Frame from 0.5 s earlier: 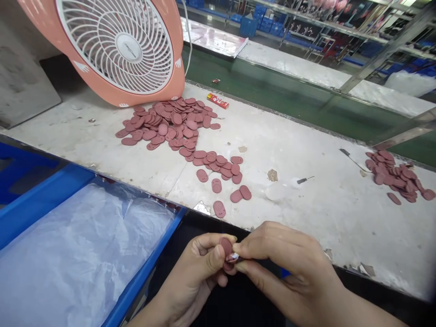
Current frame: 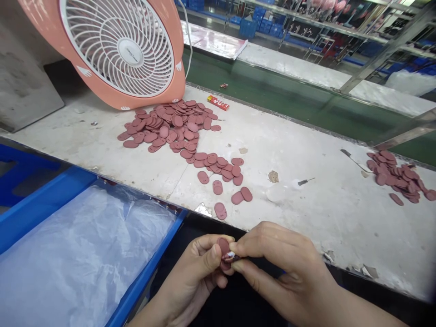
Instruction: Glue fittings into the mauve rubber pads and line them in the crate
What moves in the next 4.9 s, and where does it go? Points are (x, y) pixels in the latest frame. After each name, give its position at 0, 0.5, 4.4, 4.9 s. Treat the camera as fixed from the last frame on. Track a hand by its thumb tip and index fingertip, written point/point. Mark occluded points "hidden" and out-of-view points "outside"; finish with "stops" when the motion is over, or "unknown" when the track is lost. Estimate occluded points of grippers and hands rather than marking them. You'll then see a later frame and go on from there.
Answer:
small figurine fitting: (230, 256) (224, 245) hidden hidden
left hand: (225, 243)/(233, 252) (212, 238)/(225, 244) (217, 218)/(222, 207) unknown
right hand: (240, 260)/(231, 263) (236, 256)/(227, 238) (270, 226)/(289, 210) unknown

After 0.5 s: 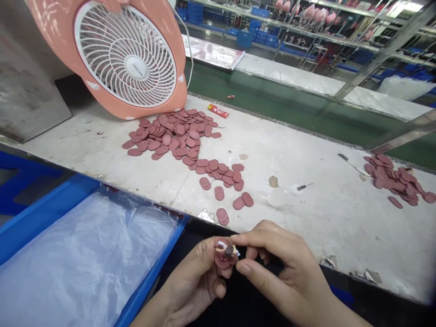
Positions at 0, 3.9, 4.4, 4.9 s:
left hand: (216, 243)/(228, 250) (219, 224)/(225, 213) unknown
right hand: (240, 261)/(231, 243) (271, 231)/(289, 214) unknown

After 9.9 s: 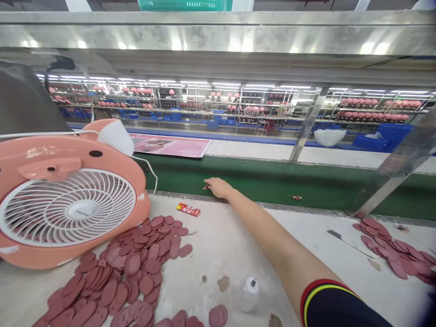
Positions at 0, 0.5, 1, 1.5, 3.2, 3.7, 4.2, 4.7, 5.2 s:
small figurine fitting: (206, 187) (279, 204) hidden hidden hidden hidden hidden hidden hidden
right hand: (206, 189)/(206, 184) (278, 202)/(272, 202) unknown

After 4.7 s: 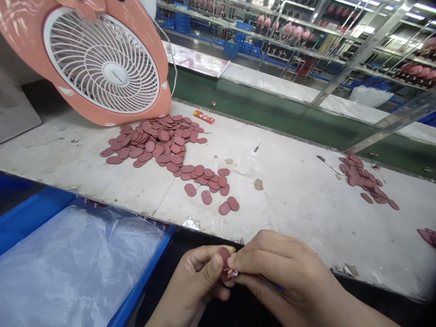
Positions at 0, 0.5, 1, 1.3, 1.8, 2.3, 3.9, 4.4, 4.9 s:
mauve oval pad: (224, 262) (221, 254) (219, 252) (219, 254) (214, 230) hidden hidden hidden hidden
small figurine fitting: (232, 272) (228, 263) (223, 248) (223, 250) (204, 244) hidden hidden hidden hidden
left hand: (229, 252)/(237, 271) (224, 244)/(233, 261) (213, 237)/(224, 242) (213, 238)/(225, 248) (209, 249)/(206, 250) (109, 221)/(107, 223) (110, 205)/(104, 202) (118, 208)/(112, 206) (105, 209)/(94, 195)
right hand: (241, 272)/(230, 278) (236, 265)/(226, 268) (246, 238)/(236, 230) (229, 263)/(219, 244) (219, 247)/(210, 237) (247, 240)/(242, 232) unknown

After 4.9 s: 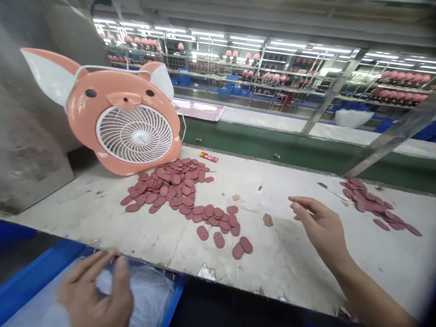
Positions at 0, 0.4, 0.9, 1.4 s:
mauve oval pad: (246, 244) (245, 246) (261, 236) (257, 245)
left hand: (127, 262)/(120, 247) (224, 276)/(235, 263) (254, 282)/(256, 258) (240, 253)/(246, 235)
right hand: (295, 204)/(291, 202) (249, 257)/(242, 243) (268, 235)/(268, 247) (263, 243)/(264, 256)

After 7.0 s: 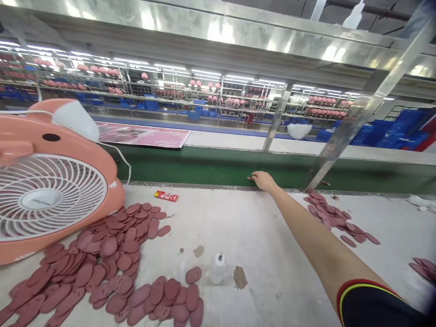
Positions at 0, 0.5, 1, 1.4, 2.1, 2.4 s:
small figurine fitting: (251, 178) (271, 178) hidden hidden hidden hidden
right hand: (249, 175)/(250, 174) (272, 177)/(268, 176) unknown

